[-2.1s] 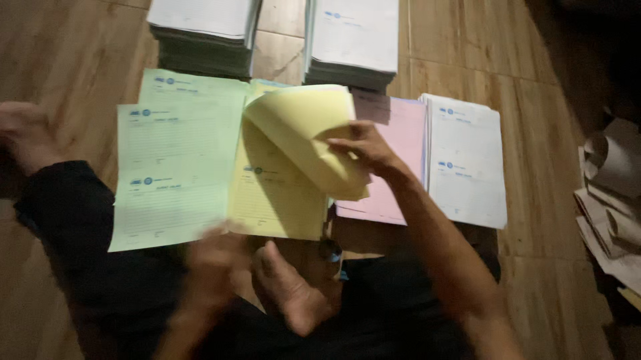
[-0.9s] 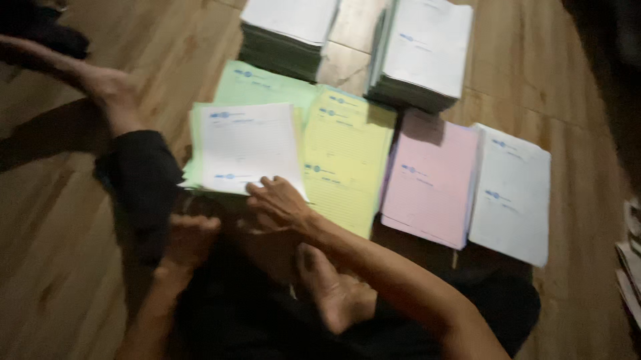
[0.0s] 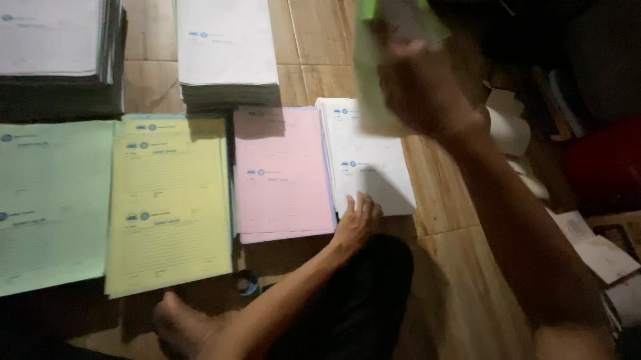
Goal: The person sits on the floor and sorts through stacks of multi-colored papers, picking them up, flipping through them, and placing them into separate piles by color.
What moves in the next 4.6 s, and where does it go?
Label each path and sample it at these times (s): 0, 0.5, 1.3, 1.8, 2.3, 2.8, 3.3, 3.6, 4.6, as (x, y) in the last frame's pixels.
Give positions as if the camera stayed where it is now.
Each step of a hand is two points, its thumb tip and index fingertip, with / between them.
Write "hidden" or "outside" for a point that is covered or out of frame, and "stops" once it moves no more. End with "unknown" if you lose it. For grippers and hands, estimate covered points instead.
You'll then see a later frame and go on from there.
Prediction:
bundle of multi-colored paper forms: (396, 60) (369, 136) (372, 154) (353, 136) (284, 163) (288, 161) (283, 162) (289, 167) (157, 192)
left hand: (378, 217)/(376, 207) (373, 215)/(379, 211) (362, 200)/(366, 181) (272, 236)/(279, 223) (286, 231)/(280, 228) (302, 229)/(291, 232) (274, 208)/(270, 203) (174, 292)/(166, 265) (134, 285)/(139, 298)
right hand: (393, 83)/(390, 73) (392, 189)/(392, 194) (399, 213)/(403, 206) (359, 158)/(357, 150) (301, 224)/(303, 221) (303, 222)/(306, 220) (305, 210)/(314, 211) (308, 201)/(304, 197) (189, 256)/(178, 248)

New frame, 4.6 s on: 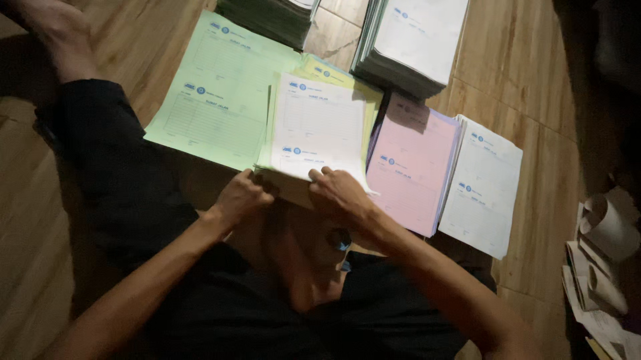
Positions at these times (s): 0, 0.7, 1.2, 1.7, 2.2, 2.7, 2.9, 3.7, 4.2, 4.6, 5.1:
bundle of multi-colored paper forms: (319, 132) (330, 137) (334, 28) (238, 95) (242, 92) (238, 94) (241, 91) (370, 103) (621, 122) (506, 184) (499, 188)
left hand: (261, 197)/(261, 210) (193, 160)/(210, 150) (188, 170)/(193, 170) (177, 186)/(175, 197) (173, 169)/(198, 154) (182, 153)/(199, 143) (187, 131)/(194, 132) (353, 200)/(353, 188) (472, 251)/(476, 246) (475, 245)/(478, 246) (477, 234)/(474, 240)
right hand: (315, 197)/(309, 186) (344, 169)/(344, 167) (362, 84)/(343, 107) (205, 147)/(219, 146) (217, 142)/(211, 141) (229, 142)/(230, 145) (235, 142)/(236, 144) (395, 127)/(403, 136) (553, 163)/(561, 161) (493, 237)/(493, 239) (485, 265)/(499, 262)

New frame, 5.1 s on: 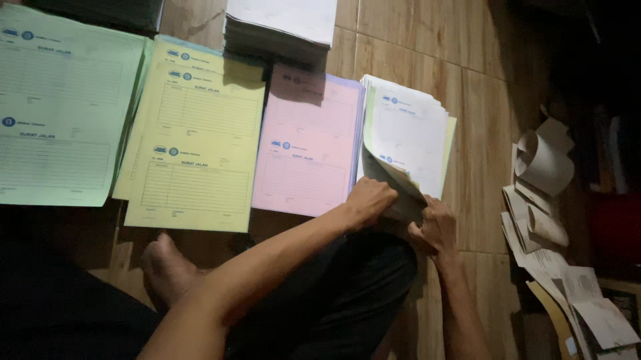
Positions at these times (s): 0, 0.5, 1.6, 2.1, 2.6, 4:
bundle of multi-colored paper forms: (407, 148) (405, 152) (395, 138) (317, 138) (320, 140) (306, 148)
left hand: (385, 204)/(384, 211) (388, 181)/(397, 159) (294, 203)/(293, 207) (287, 215)/(280, 223) (284, 214)/(293, 205) (174, 216)/(176, 215)
right hand: (409, 231)/(422, 225) (411, 219)/(423, 220) (385, 166)/(394, 125) (321, 204)/(314, 205) (342, 186)/(341, 189) (318, 170)/(318, 146)

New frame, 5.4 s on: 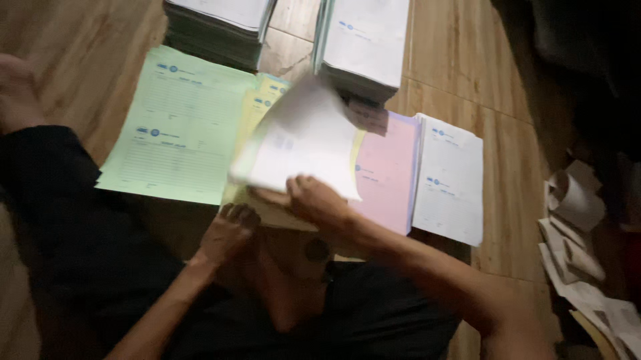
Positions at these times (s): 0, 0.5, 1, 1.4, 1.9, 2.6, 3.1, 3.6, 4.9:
bundle of multi-colored paper forms: (301, 148) (287, 146) (293, 149) (292, 154) (230, 43) (180, 117) (175, 127) (177, 133) (525, 142)
left hand: (252, 233)/(250, 232) (261, 207)/(260, 208) (209, 191)/(200, 167) (158, 200)/(162, 194) (151, 209)/(163, 194) (145, 197)/(148, 197) (165, 170)/(169, 160) (154, 158)/(127, 132) (374, 242)/(379, 220)
right hand: (297, 202)/(288, 196) (301, 197)/(317, 199) (310, 186)/(327, 191) (309, 175)/(310, 172) (247, 117)/(224, 102) (194, 187)/(202, 173) (184, 197)/(202, 188) (188, 168)/(209, 175) (528, 141)/(535, 144)

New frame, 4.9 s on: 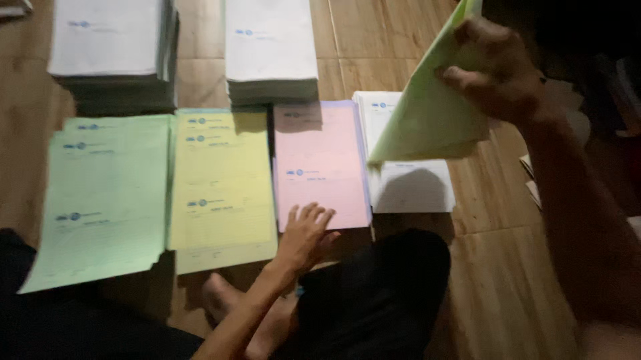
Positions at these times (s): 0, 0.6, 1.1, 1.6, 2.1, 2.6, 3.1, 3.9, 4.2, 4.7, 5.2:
bundle of multi-colored paper forms: (436, 100) (390, 139) (391, 141) (394, 134) (395, 139) (402, 144) (405, 152) (315, 159) (315, 160) (314, 164) (318, 138)
left hand: (335, 242)/(333, 218) (344, 224)/(349, 211) (380, 192)/(379, 193) (393, 197)/(392, 195) (405, 214)/(418, 214) (399, 193)/(397, 199) (318, 228)/(322, 215) (304, 225)/(303, 236) (302, 209)/(303, 215) (240, 258)/(234, 232) (211, 271)/(222, 257)
right hand: (438, 98)/(447, 99) (406, 202)/(411, 205) (402, 199)/(412, 197) (418, 178)/(420, 177) (392, 193)/(397, 187) (417, 209)/(430, 199) (426, 196)/(429, 194) (333, 217)/(335, 216) (334, 225)/(349, 219) (346, 201)/(347, 198) (335, 147)/(331, 136)

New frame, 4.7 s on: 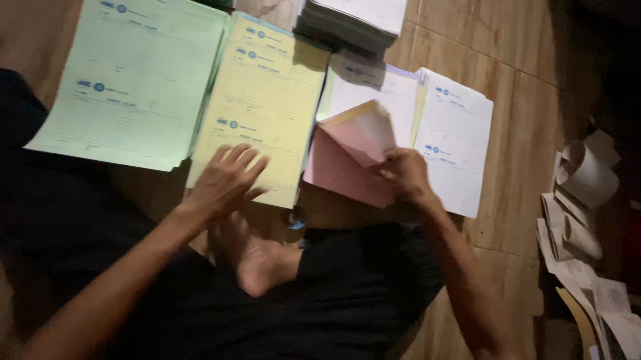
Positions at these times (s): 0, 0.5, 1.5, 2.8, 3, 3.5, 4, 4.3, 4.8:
bundle of multi-colored paper forms: (366, 125) (393, 99) (263, 105) outside (108, 34) (129, 63) (170, 66) (368, 71) (513, 88)
left hand: (264, 191)/(268, 164) (229, 194)/(244, 184) (205, 179)/(203, 183) (102, 163)/(104, 155) (97, 168)/(100, 163) (105, 123)/(109, 106) (243, 165)/(244, 144) (365, 222)/(372, 207) (431, 205)/(432, 198)
right hand: (384, 174)/(385, 171) (407, 116)/(408, 103) (270, 182)/(250, 178) (149, 26)/(143, 39) (85, 110)/(91, 115) (138, 115)/(149, 118) (212, 101)/(221, 101) (419, 71)/(419, 65) (463, 147)/(464, 157)

